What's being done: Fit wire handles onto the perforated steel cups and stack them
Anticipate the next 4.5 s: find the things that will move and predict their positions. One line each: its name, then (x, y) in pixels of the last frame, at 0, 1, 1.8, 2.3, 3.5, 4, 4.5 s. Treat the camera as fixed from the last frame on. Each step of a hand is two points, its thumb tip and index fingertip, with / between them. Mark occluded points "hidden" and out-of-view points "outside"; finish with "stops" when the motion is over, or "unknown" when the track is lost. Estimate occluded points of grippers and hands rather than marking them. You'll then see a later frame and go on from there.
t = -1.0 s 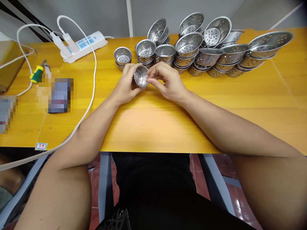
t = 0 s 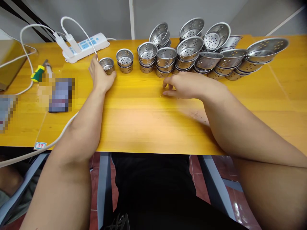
perforated steel cup: (100, 55) (107, 68) stops
perforated steel cup: (125, 58) (138, 72) (144, 78) (144, 79) (105, 61) stops
perforated steel cup: (126, 68) (126, 68) (126, 68) (126, 68) (126, 68) (126, 68) (138, 70)
right hand: (164, 93)/(163, 91) (150, 84)/(139, 78) (145, 90)/(141, 80) (144, 91)/(145, 82) (168, 99)/(170, 95) (158, 92)/(162, 89) (146, 88)/(138, 79)

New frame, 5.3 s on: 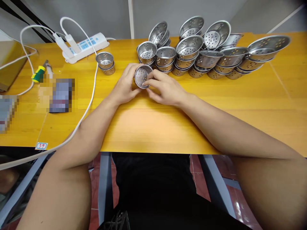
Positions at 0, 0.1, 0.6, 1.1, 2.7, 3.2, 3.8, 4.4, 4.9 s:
perforated steel cup: (143, 76) (142, 75) (144, 77) (144, 77) (100, 57) stops
perforated steel cup: (166, 56) (166, 56) (166, 56) (166, 56) (163, 56) (164, 46) (142, 79) (142, 78) (126, 75)
left hand: (147, 90)/(145, 67) (147, 90)/(144, 68) (148, 91)/(145, 70) (149, 90)/(145, 70) (139, 90)/(133, 61) (140, 78)/(130, 47) (150, 94)/(148, 69) (150, 94)/(147, 70) (135, 82)/(125, 67)
right hand: (144, 93)/(137, 85) (144, 90)/(138, 84) (141, 90)/(141, 79) (139, 97)/(141, 83) (155, 72)/(153, 62) (154, 69)/(153, 55) (143, 94)/(141, 88) (141, 93)/(138, 82) (149, 95)/(151, 90)

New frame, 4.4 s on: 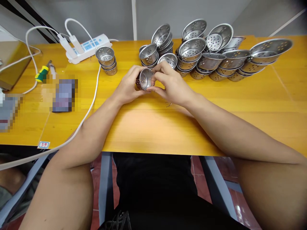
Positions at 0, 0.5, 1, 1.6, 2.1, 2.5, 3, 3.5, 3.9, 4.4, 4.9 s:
perforated steel cup: (145, 79) (129, 76) (123, 68) (121, 69) stops
perforated steel cup: (149, 54) (149, 54) (149, 54) (144, 56) (143, 57) (148, 70) (148, 72) (147, 76) (148, 78) (148, 78) (132, 60)
left hand: (152, 95)/(150, 71) (137, 83)/(127, 68) (133, 74)/(127, 55) (145, 83)/(146, 61) (150, 87)/(150, 71) (151, 84)/(144, 68) (152, 86)/(147, 58) (153, 88)/(151, 65) (152, 87)/(152, 67) (153, 88)/(151, 68) (139, 73)/(127, 47)
right hand: (144, 94)/(140, 83) (151, 96)/(154, 91) unknown

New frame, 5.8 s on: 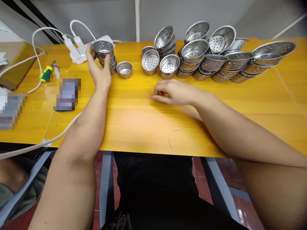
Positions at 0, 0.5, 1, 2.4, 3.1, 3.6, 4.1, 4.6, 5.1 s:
perforated steel cup: (151, 60) (151, 60) (151, 60) (155, 69) (146, 74) (150, 77) (153, 77) (145, 73) (128, 60)
perforated steel cup: (150, 72) (150, 72) (150, 72) (152, 79) (156, 72) stops
thin curved wire handle: (171, 137) (171, 140) (170, 102) hidden hidden hidden hidden hidden hidden
left hand: (107, 57)/(88, 42) (106, 57)/(94, 43) (108, 54)/(93, 42) (136, 79)/(131, 65) (151, 90)/(145, 56) (152, 85)/(150, 67) (154, 84)/(154, 68) (151, 88)/(142, 64) (134, 68)/(122, 49)
right hand: (152, 98)/(157, 99) (177, 154)/(175, 147) (162, 107)/(171, 103) (155, 80)/(152, 80) (150, 89)/(143, 79) (148, 79)/(155, 84) (145, 84)/(162, 88) (150, 94)/(159, 90) (151, 101)/(161, 99)

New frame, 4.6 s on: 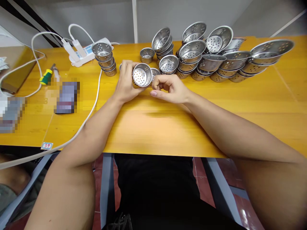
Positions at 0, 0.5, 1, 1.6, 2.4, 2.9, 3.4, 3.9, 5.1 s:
perforated steel cup: (142, 75) (125, 63) (126, 65) (123, 67) stops
perforated steel cup: (154, 74) (154, 74) (154, 74) (146, 78) (146, 78) (140, 70) (126, 60) (126, 60) (122, 58)
perforated steel cup: (169, 65) (169, 65) (169, 65) (169, 65) (169, 65) (169, 65) (169, 65) (169, 65) (158, 67)
left hand: (150, 89)/(140, 66) (133, 70)/(120, 52) (132, 71)/(125, 61) (152, 92)/(146, 67) (151, 88)/(151, 65) (146, 82)/(141, 56) (132, 68)/(123, 51) (129, 69)/(126, 57) (153, 94)/(150, 67)
right hand: (148, 96)/(158, 91) (150, 102)/(160, 100) (149, 97)/(155, 97) (152, 84)/(149, 83) (146, 88)/(150, 87) (148, 95)/(149, 91) (148, 99)/(148, 97) (147, 100)/(148, 98) (154, 81)/(152, 78)

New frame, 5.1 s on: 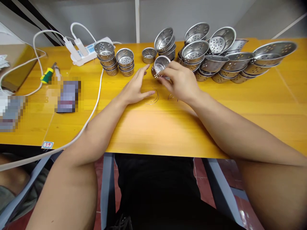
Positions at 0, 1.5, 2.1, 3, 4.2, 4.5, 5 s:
perforated steel cup: (161, 67) (147, 81) (143, 77) (143, 65) stops
perforated steel cup: (167, 74) (167, 74) (167, 74) (154, 82) (148, 79) (148, 82) (147, 79)
left hand: (155, 94)/(152, 67) (153, 95)/(148, 71) (145, 87)/(139, 70) (157, 99)/(156, 74) (157, 91)/(152, 71) (153, 95)/(148, 76) (154, 92)/(147, 72)
right hand: (157, 81)/(154, 78) (153, 97)/(154, 93) (155, 112)/(155, 109) (148, 92)/(149, 90) (152, 85)/(152, 77) (155, 89)/(161, 85) (154, 86)/(157, 80)

